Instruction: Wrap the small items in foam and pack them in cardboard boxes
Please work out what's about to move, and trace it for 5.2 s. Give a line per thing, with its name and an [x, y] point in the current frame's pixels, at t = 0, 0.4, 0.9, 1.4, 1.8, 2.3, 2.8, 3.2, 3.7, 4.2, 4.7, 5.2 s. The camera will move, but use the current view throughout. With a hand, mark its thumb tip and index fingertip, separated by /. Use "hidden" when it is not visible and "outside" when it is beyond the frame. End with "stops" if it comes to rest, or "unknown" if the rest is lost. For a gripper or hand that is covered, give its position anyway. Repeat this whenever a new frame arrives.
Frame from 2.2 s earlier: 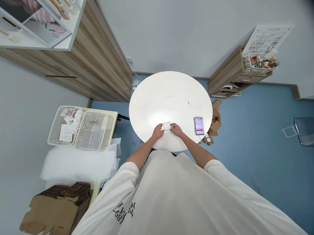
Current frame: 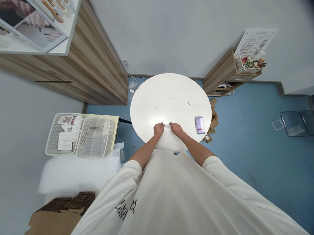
card of dark press-on nails: hidden hidden hidden hidden hidden hidden hidden hidden hidden [62, 125] [115, 121] [156, 122]
left hand: [164, 125]/[164, 124] [162, 130]/[161, 124] [164, 133]/[163, 127] [159, 130]/[159, 126] [141, 132]/[141, 128] [103, 142]/[102, 137] [67, 147]/[68, 141] [69, 135]/[69, 131] [74, 126]/[73, 122] [63, 126]/[61, 123] [113, 124]/[117, 122] [150, 124]/[153, 121]
right hand: [171, 128]/[170, 129] [172, 125]/[170, 123] [171, 131]/[169, 128] [172, 128]/[170, 125] [155, 126]/[152, 124] [115, 133]/[111, 133] [83, 141]/[81, 141] [81, 137]/[79, 137] [86, 131]/[84, 131] [84, 130]/[83, 129] [116, 117]/[119, 118] [160, 121]/[161, 120]

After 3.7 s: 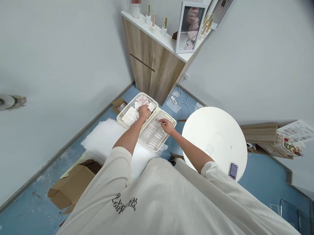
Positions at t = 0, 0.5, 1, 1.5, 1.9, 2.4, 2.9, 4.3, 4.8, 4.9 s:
card of dark press-on nails: hidden [150, 107] [190, 131] [209, 149] [211, 157] [207, 156] [207, 155] [209, 153] stops
left hand: [149, 110]/[149, 106] [151, 109]/[151, 106] [191, 134]/[193, 134] [208, 149]/[210, 147] [210, 157]/[212, 156] [207, 159]/[207, 155] [206, 154]/[206, 150] [206, 155]/[208, 150] [203, 161]/[207, 157] [202, 161]/[206, 158]
right hand: [162, 123]/[158, 121] [164, 122]/[162, 120] [197, 130]/[195, 131] [217, 152]/[217, 151] [219, 160]/[218, 157] [214, 159]/[212, 156] [215, 158]/[214, 155] [218, 158]/[216, 155] [212, 165]/[210, 157] [211, 166]/[210, 157]

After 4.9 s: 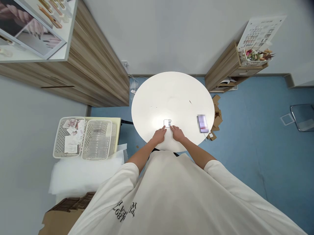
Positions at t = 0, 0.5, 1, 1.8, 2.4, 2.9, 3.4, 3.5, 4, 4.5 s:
small clear plastic case: [167, 123] [165, 122] [159, 120] stops
card of dark press-on nails: [168, 123] hidden hidden [160, 120] stops
left hand: [162, 136]/[167, 130] [161, 135]/[164, 130] [158, 134]/[160, 127] [150, 145]/[149, 136] [121, 173]/[121, 163] [112, 187]/[113, 178] stops
right hand: [174, 134]/[171, 126] [171, 133]/[167, 126] [166, 131]/[163, 122] [160, 137]/[157, 131] [131, 163]/[128, 157] [122, 177]/[121, 171] [116, 178]/[116, 171] [117, 176]/[117, 170] [119, 176]/[117, 173] [119, 175]/[117, 173]

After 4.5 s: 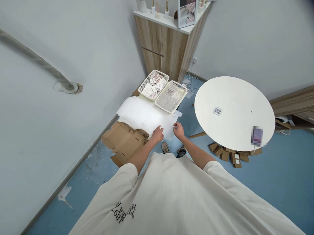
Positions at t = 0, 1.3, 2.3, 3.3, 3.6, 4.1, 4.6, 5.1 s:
small clear plastic case: [217, 111] [217, 111] [217, 111] [215, 110] [222, 111] [229, 115] stops
card of dark press-on nails: [217, 111] [217, 111] hidden hidden [224, 110] [231, 115] [231, 114] [233, 113]
white foam sheet: [148, 116] [207, 117] [226, 115] [226, 113] stops
left hand: [162, 134]/[163, 130] [201, 125]/[202, 120] [218, 122]/[219, 118] [212, 112]/[216, 109] [220, 114]/[223, 110] [225, 117]/[229, 115] [224, 117]/[228, 114] [220, 121]/[222, 117]
right hand: [175, 128]/[174, 126] [221, 120]/[220, 115] [237, 124]/[235, 122] [229, 128]/[229, 123] [229, 126]/[228, 123] [230, 128]/[229, 124] [228, 126]/[227, 123] [230, 123]/[228, 123]

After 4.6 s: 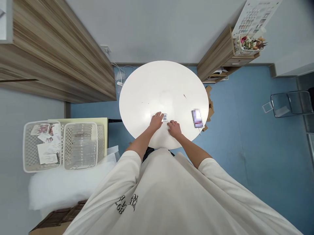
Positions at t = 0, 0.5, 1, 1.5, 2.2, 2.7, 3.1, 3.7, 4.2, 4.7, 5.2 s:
white foam sheet: [165, 110] [164, 112] [164, 116] [162, 115] [165, 114] [163, 116] [162, 116] [159, 116] [157, 116] [158, 114] [161, 114]
left hand: [161, 122]/[164, 116] [159, 131]/[159, 123] [157, 120]/[157, 121] [162, 127]/[167, 124] [161, 122]/[165, 118] [158, 128]/[161, 122] [157, 131]/[163, 125] [155, 128]/[160, 120] [150, 126]/[147, 122] [152, 125]/[149, 123] [158, 126]/[159, 124]
right hand: [169, 129]/[168, 125] [170, 125]/[168, 125] [171, 126]/[170, 120] [171, 118]/[170, 120] [173, 125]/[172, 119] [167, 127]/[172, 123] [167, 126]/[169, 125] [162, 127]/[161, 124] stops

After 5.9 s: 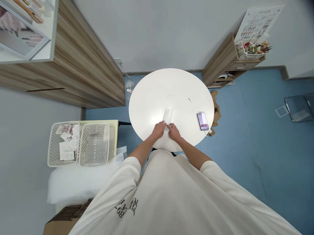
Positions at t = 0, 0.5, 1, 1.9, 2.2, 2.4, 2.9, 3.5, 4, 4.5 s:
white foam sheet: [167, 117] [164, 124] [164, 123] [156, 122] [145, 120] [143, 119] stops
left hand: [162, 130]/[166, 125] [164, 137]/[165, 131] [162, 131]/[160, 125] [155, 132]/[154, 123] [144, 130]/[144, 121] [142, 131]/[144, 121] [143, 130]/[144, 120] [157, 149]/[153, 139] [144, 176]/[138, 167] [100, 234]/[95, 228]
right hand: [171, 132]/[166, 126] [169, 136]/[166, 132] [166, 127]/[165, 124] [158, 127]/[158, 123] [148, 125]/[146, 120] [145, 125]/[144, 119] [152, 129]/[154, 121] [164, 143]/[162, 137] [149, 165]/[145, 159] [104, 220]/[99, 216]

